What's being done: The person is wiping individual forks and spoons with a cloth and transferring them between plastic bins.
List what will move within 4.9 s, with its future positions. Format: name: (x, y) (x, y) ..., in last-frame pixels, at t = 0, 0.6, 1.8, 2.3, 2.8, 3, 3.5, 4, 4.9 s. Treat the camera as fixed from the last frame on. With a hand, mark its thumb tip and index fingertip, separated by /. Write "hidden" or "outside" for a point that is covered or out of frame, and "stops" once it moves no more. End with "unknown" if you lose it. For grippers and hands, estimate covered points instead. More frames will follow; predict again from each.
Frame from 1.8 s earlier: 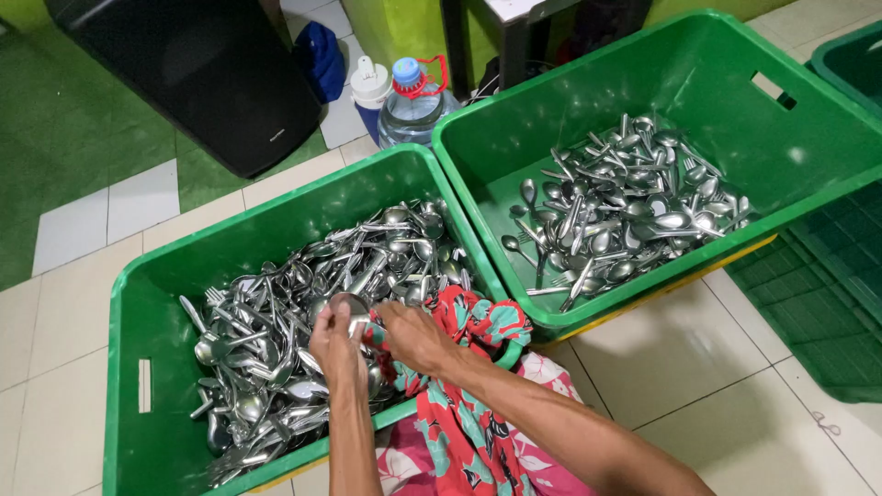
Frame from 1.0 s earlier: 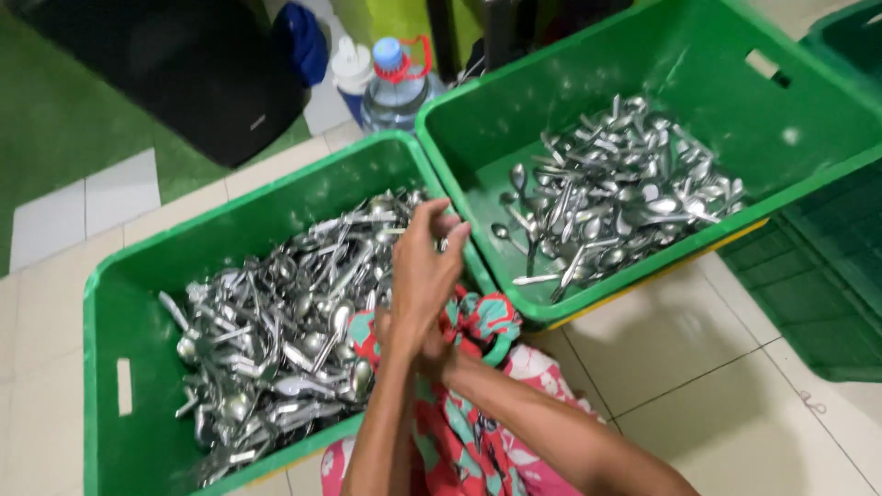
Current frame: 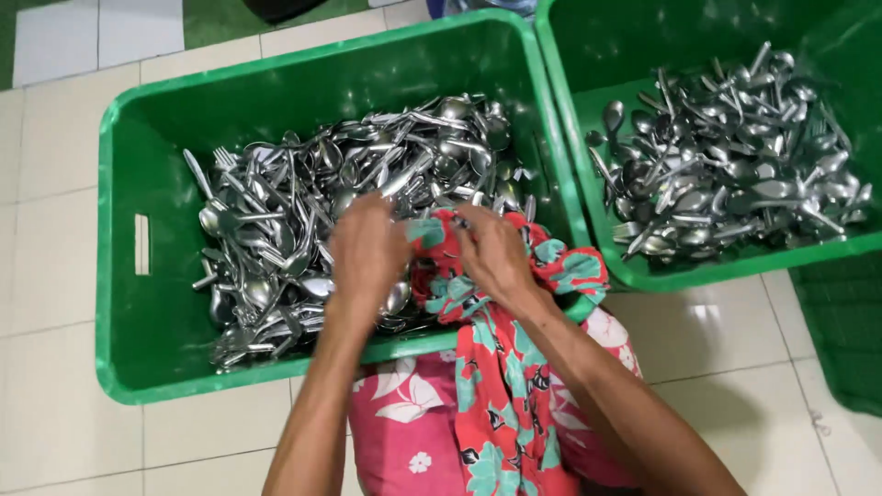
red and teal floral cloth: (496, 338) (468, 360) (471, 359) (468, 348) (473, 356) (475, 363) (469, 356) (472, 360) (473, 371)
steel spoon: hidden (296, 338) (398, 288) (384, 283) (402, 286) (416, 289) (358, 281) (373, 293) (390, 299)
left hand: (413, 243)/(405, 215) (332, 317)/(332, 320) (395, 302)/(410, 310) (382, 295)/(401, 303) (402, 299)/(414, 310) (410, 304)/(418, 317) (384, 301)/(378, 294) (381, 305)/(388, 309) (410, 326)/(393, 295)
right hand: (458, 233)/(452, 224) (415, 289)/(408, 281) (408, 258)/(410, 254) (443, 238)/(440, 227) (412, 268)/(416, 274) (422, 259)/(420, 267) (405, 272)/(400, 283) (400, 272)/(396, 262) (392, 296)/(396, 293)

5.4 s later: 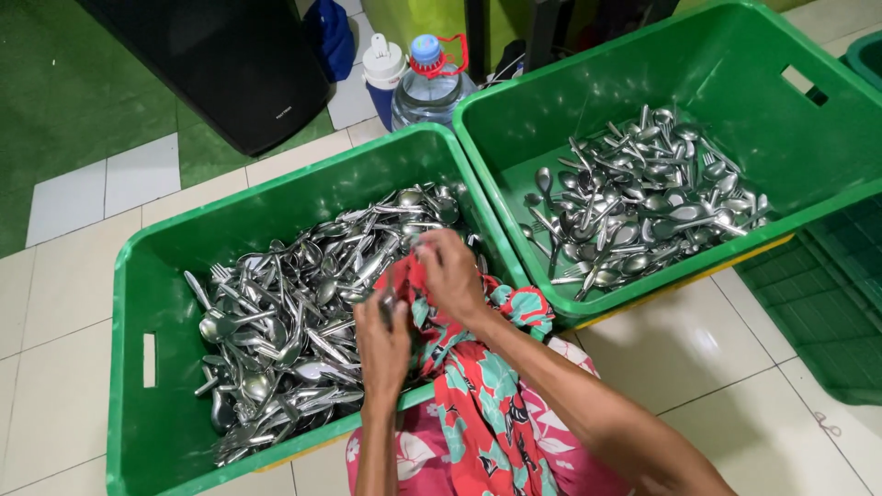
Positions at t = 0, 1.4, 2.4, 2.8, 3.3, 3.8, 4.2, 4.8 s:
red and teal floral cloth: (471, 365) (468, 365) (468, 380) (468, 381) (470, 384) (464, 371) (460, 366) (472, 376)
steel spoon: (389, 296) (383, 315) (363, 299) (367, 305) (564, 210) hidden hidden hidden
left hand: (400, 311)/(387, 295) (377, 306)/(388, 289) (346, 284)/(378, 266) (339, 308)/(363, 302) (478, 245)/(478, 228) (294, 314)/(296, 308) (332, 330)/(319, 316) (373, 325)/(381, 325)
right hand: (419, 253)/(416, 247) (420, 258)/(415, 243) (385, 320)/(378, 314) (397, 298)/(395, 292) (414, 315)/(408, 302) (438, 294)/(424, 263) (432, 274)/(430, 259) (408, 293)/(400, 281)

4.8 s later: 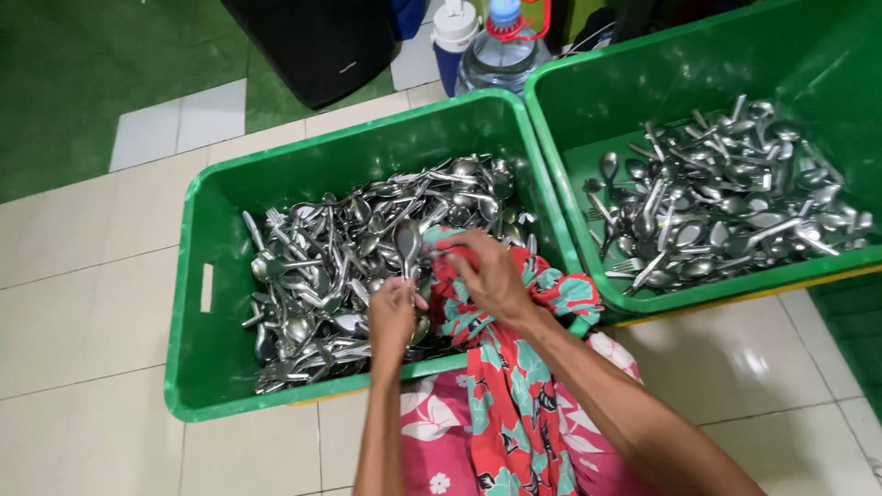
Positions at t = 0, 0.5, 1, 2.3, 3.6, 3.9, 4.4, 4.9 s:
steel spoon: (408, 254) (417, 279) (418, 276) (415, 261) (437, 259) (415, 278) (443, 271) (441, 290)
left hand: (408, 287)/(416, 289) (425, 297)/(434, 303) (420, 303)/(428, 303) (398, 258)/(406, 237) (442, 270)/(438, 270) (405, 262)/(418, 258) (450, 280)/(448, 262) (428, 281)/(442, 314)
right hand: (448, 260)/(442, 246) (428, 257)/(430, 254) (419, 268)/(425, 265) (429, 269)/(429, 263) (459, 222)/(463, 218) (439, 254)/(436, 250) (445, 221)/(446, 218) (434, 234)/(435, 230)

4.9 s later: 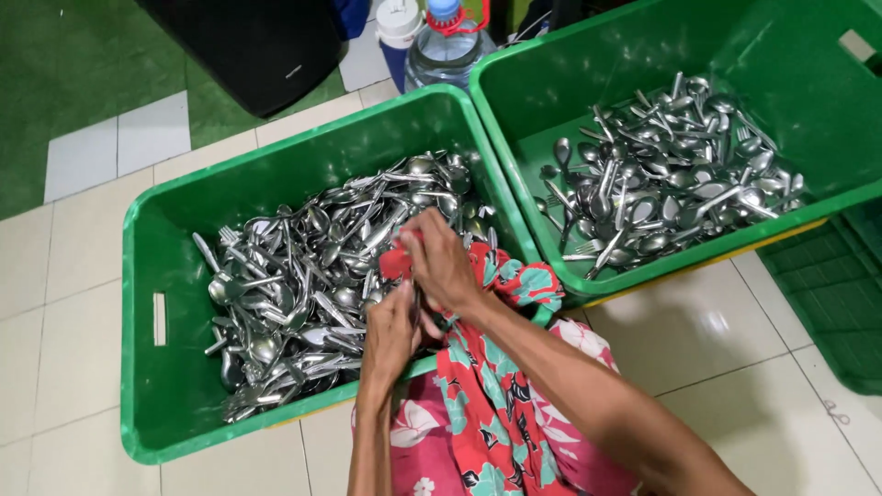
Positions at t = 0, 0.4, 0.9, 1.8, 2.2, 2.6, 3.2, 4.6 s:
red and teal floral cloth: (482, 358) (481, 360) (482, 351) (476, 348) (476, 352) (473, 337) (481, 338) (470, 334)
steel spoon: (415, 292) (405, 266) (391, 232) (328, 227) (354, 207) (380, 239) (343, 244) (366, 229)
left hand: (401, 284)/(418, 316) (373, 257)/(389, 248) (386, 232)/(397, 233) (321, 221)/(334, 216) (362, 218)/(357, 203) (381, 243)/(370, 208) (336, 232)/(330, 211) (368, 240)/(362, 221)
right hand: (402, 236)/(403, 233) (379, 246)/(378, 247) (404, 225)/(397, 211) (407, 276)/(395, 264) (396, 270)/(390, 257) (422, 217)/(415, 206) (390, 290)/(368, 286) (447, 220)/(448, 219)

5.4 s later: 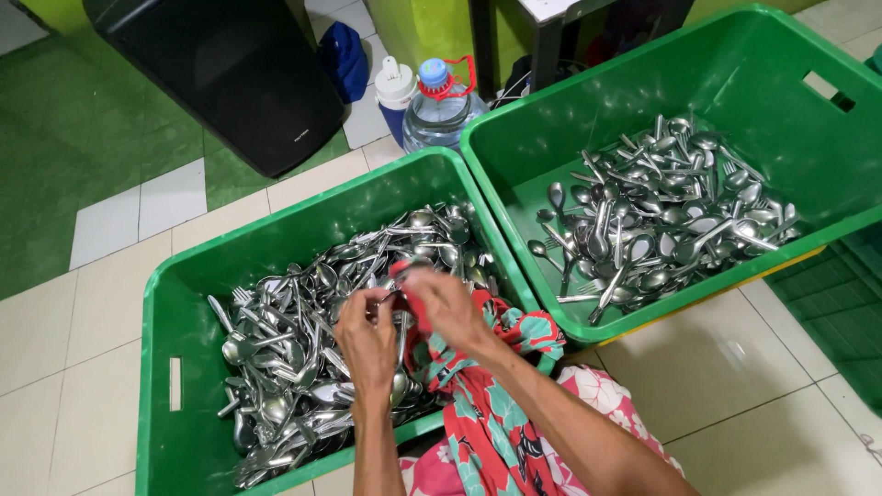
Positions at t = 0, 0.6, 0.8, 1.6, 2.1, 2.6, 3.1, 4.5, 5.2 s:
steel spoon: (391, 291) (354, 312) (350, 278) hidden hidden hidden hidden hidden hidden
steel spoon: hidden hidden hidden hidden (328, 314) (408, 280) (372, 269) (405, 305) (399, 306)
left hand: (382, 301)/(388, 291) (319, 294)/(313, 299) (322, 289)/(310, 282) (338, 353)/(331, 355) (314, 322)/(308, 325) (410, 336)/(410, 309) (387, 294)/(399, 306) (402, 317)/(423, 331) (394, 319)/(410, 334)
right hand: (409, 280)/(392, 280) (406, 345)/(416, 344) (418, 371)/(416, 369) (427, 352)/(430, 337) (427, 297)/(437, 302) (418, 297)/(421, 301) (430, 274)/(419, 258) (410, 272)/(411, 263) (410, 263)/(401, 254)

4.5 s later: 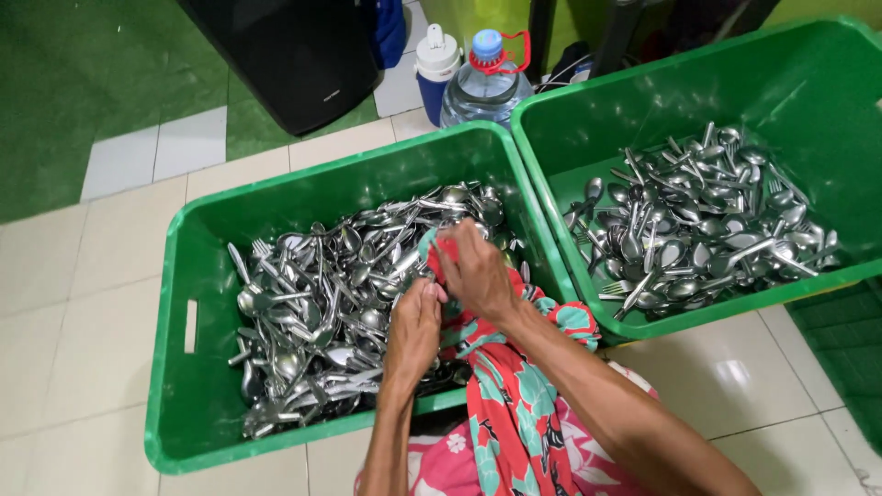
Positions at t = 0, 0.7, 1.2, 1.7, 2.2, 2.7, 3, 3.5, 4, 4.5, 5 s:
red and teal floral cloth: (503, 358) (503, 355) (490, 358) (498, 366) (503, 377) (504, 367) (503, 373) (497, 372) (504, 367) stops
steel spoon: (433, 276) (428, 275) (428, 277) (457, 234) (416, 277) (386, 263) (395, 264) (383, 265) (415, 236) (448, 261) (433, 274)
left hand: (429, 287)/(448, 305) (422, 287)/(435, 305) (426, 289)/(434, 300) (451, 287)/(449, 267) (393, 245)/(406, 243) (376, 261)/(383, 253) (381, 246)/(390, 232) (356, 237)/(370, 228) (405, 267)/(426, 271) (432, 283)/(448, 293) (430, 285)/(443, 288)
right hand: (442, 242)/(445, 233) (445, 232)/(437, 222) (460, 226)/(452, 222) (440, 247)/(448, 257) (425, 305)/(443, 319) (428, 272)/(415, 238) (415, 302)/(415, 280) (428, 323)/(430, 319) (460, 262)/(453, 236) (473, 221)/(479, 215) (447, 240)/(447, 229)

